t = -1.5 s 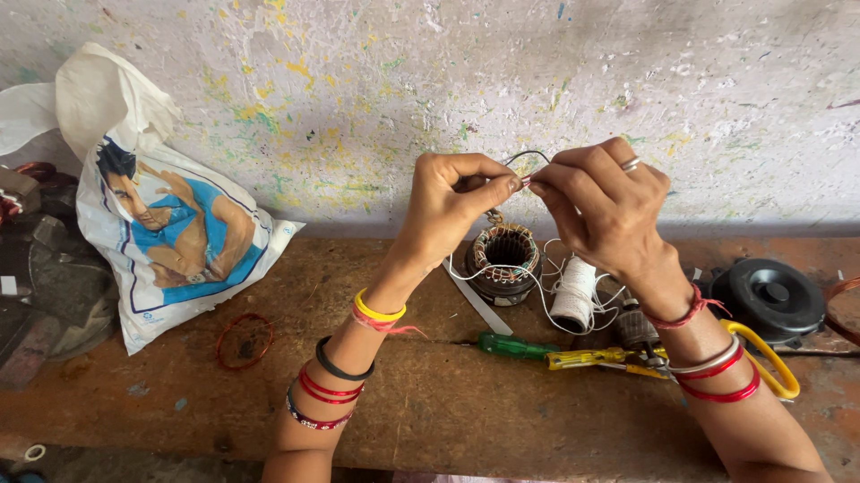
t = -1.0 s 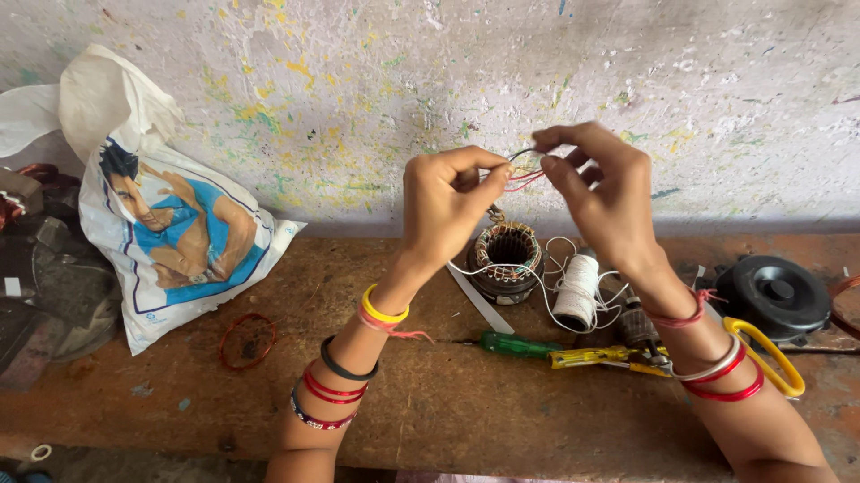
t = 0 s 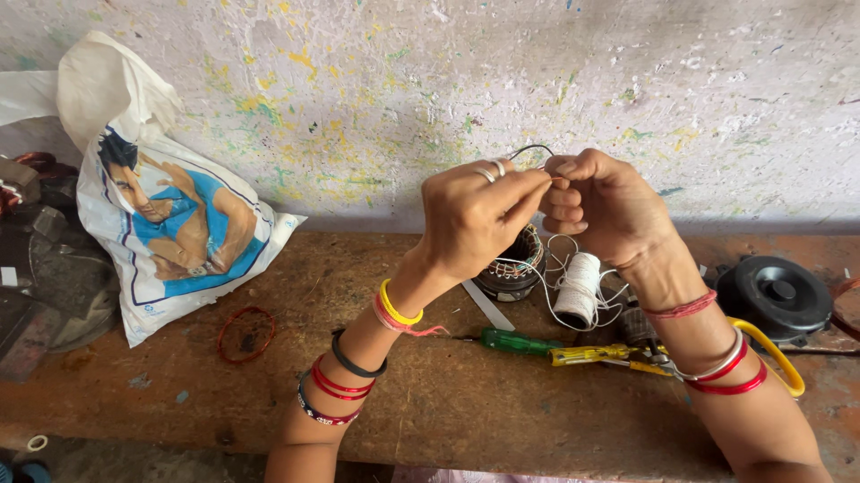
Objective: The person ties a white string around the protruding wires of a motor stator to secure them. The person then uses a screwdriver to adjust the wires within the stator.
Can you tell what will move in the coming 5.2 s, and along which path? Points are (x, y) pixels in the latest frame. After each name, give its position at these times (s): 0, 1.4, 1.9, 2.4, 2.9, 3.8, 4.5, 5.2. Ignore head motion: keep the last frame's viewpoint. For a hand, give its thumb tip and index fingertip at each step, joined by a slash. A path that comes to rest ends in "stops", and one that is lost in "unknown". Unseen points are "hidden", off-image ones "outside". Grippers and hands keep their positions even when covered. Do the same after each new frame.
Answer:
left hand: (542, 182)/(541, 174) (511, 159)/(513, 160) (538, 169)/(534, 167) (513, 158)/(517, 160) (522, 163)/(524, 166) (534, 181)/(541, 174) (518, 168)/(518, 168) (522, 169)/(524, 168)
right hand: (565, 163)/(572, 180) (548, 163)/(553, 143) (573, 156)/(570, 183) (561, 157)/(573, 151) (551, 170)/(564, 161) (576, 166)/(571, 182) (550, 167)/(564, 160) (598, 145)/(598, 145)

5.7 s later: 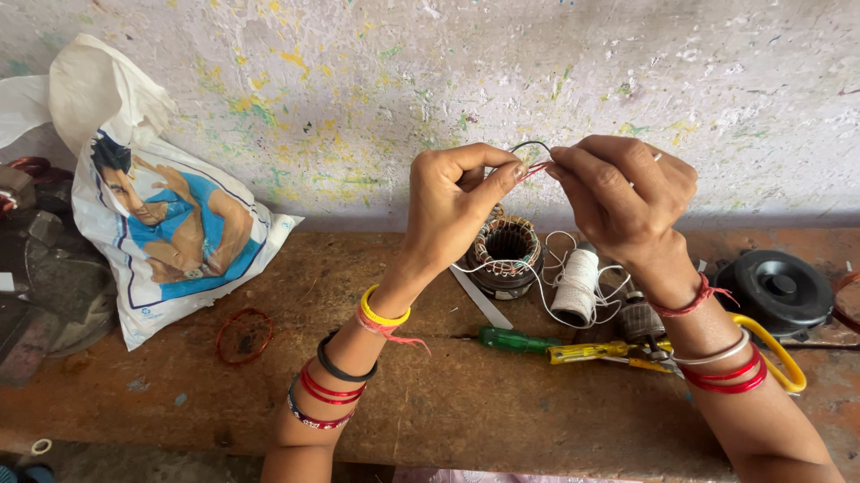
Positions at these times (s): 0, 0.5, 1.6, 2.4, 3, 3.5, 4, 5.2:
white string: (508, 262) (507, 263) (513, 261) (510, 262) (522, 262) (508, 265) (504, 266) (452, 267)
bunch of red and black stator wires: (531, 162) (527, 164) (531, 156) (530, 160) (534, 165) (532, 164) (527, 164) (511, 172)
left hand: (518, 166)/(519, 166) (513, 166)/(515, 169) (530, 176)/(526, 170) (524, 176)/(525, 178) (512, 163)/(513, 158) (513, 162)/(514, 166) (511, 169)/(512, 175) (406, 112)/(405, 110)
right hand: (547, 161)/(563, 150) (538, 172)/(556, 162) (584, 148)/(620, 174) (539, 184)/(552, 174) (598, 125)/(599, 166) (625, 112)/(587, 118) (549, 163)/(557, 146) (714, 66)/(686, 129)

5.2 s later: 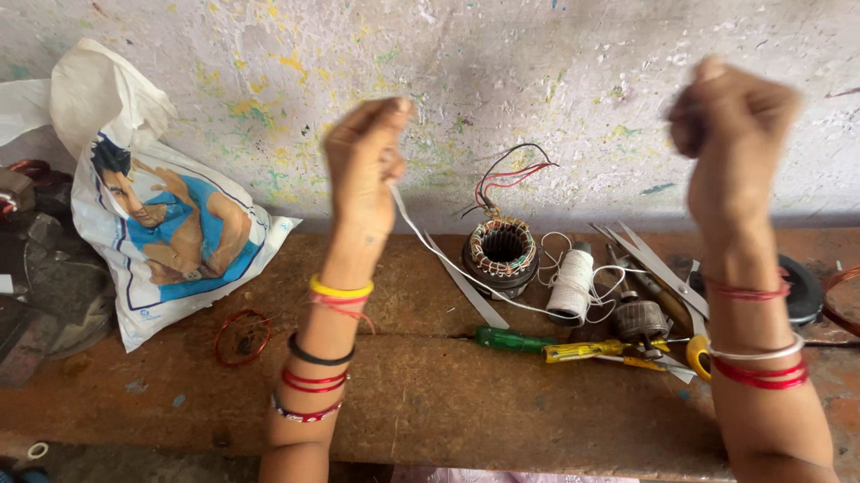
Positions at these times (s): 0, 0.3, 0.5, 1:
white string: (450, 264) (487, 256) (489, 255) (564, 219)
bunch of red and black stator wires: (508, 170) (520, 173) (523, 161) (520, 160)
left hand: (404, 112)/(404, 110) (509, 157)/(507, 170) (516, 170)/(522, 182) (531, 203)/(534, 178)
right hand: (706, 66)/(680, 128) (525, 162)/(508, 151) (532, 158)/(521, 153) (635, 83)/(619, 102)

